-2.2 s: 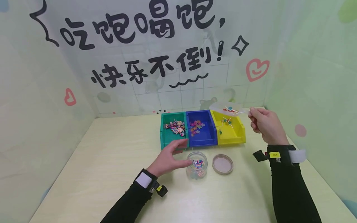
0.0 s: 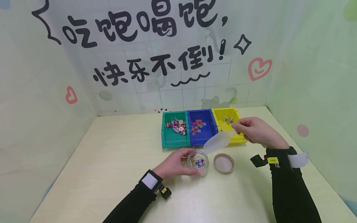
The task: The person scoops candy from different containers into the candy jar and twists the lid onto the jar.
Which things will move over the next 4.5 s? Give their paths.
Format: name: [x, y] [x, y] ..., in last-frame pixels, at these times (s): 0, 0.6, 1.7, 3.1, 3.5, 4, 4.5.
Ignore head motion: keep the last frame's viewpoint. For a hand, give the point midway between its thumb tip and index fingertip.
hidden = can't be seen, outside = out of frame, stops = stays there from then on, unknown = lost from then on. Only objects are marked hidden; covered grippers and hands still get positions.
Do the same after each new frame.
translucent plastic scoop: [220, 141] [217, 136] [216, 112] [182, 128] [179, 132] [178, 130] [177, 128]
left hand: [194, 160] [194, 159] [172, 129] [161, 130] stops
right hand: [230, 130] [229, 129] [227, 122] [189, 132] [179, 134] [179, 135] [177, 133]

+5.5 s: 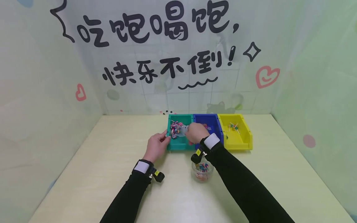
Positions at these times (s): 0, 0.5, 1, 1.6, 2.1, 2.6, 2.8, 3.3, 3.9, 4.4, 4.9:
translucent plastic scoop: [183, 130] [180, 130] [181, 129] [180, 129] [181, 128] [183, 127] [185, 126] [187, 125] [191, 123] [203, 120] [216, 119]
left hand: [167, 133] [167, 132] [167, 132] [167, 132] [167, 132] [168, 132] [167, 132] [167, 132] [166, 131] [168, 127] [181, 133]
right hand: [184, 137] [182, 138] [184, 136] [181, 136] [181, 137] [185, 137] [188, 135] [193, 132] [202, 129] [215, 127] [232, 126]

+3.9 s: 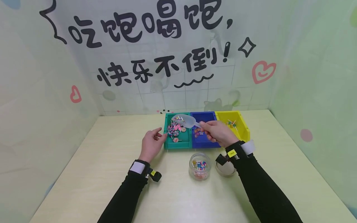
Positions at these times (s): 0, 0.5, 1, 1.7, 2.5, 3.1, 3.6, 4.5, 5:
translucent plastic scoop: [187, 121] [198, 119] [212, 117] [223, 125] [225, 142] [220, 150] [220, 148] [222, 119] [219, 113]
left hand: [163, 130] [164, 126] [177, 132] [195, 154] [197, 162] [197, 162] [197, 162] [185, 140] [170, 126]
right hand: [198, 128] [210, 126] [227, 123] [241, 126] [238, 136] [234, 142] [234, 141] [234, 128] [227, 124]

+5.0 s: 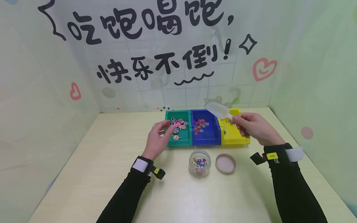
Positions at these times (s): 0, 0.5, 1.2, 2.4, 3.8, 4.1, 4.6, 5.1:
translucent plastic scoop: [220, 111] [216, 111] [211, 124] [200, 127] [203, 121] [205, 120] [211, 115] [212, 114]
left hand: [170, 123] [163, 122] stops
right hand: [227, 121] [222, 120] [214, 130] [203, 134] [206, 130] [210, 129] [217, 125] [220, 124]

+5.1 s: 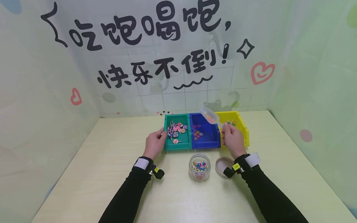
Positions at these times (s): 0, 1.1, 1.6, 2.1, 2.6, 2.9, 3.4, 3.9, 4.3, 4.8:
translucent plastic scoop: [211, 117] [221, 121] [224, 129] [226, 140] [223, 154] [224, 155] [221, 143] [227, 131] [233, 123] [238, 116]
left hand: [163, 128] [178, 139] [192, 158] [195, 163] [195, 163] [195, 163] [195, 163] [194, 161] [182, 141] [165, 128]
right hand: [219, 127] [234, 129] [241, 136] [245, 143] [240, 150] [238, 151] [236, 151] [238, 142] [243, 133] [246, 125]

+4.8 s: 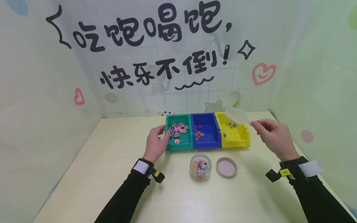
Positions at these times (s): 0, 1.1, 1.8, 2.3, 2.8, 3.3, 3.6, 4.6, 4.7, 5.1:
translucent plastic scoop: [239, 116] [236, 131] [228, 135] [226, 131] [228, 128] [229, 129] [227, 128] [232, 126] [232, 125] [234, 124]
right hand: [247, 125] [238, 134] [229, 140] [224, 137] [228, 133] [229, 133] [227, 132] [233, 133] [234, 133] [238, 132]

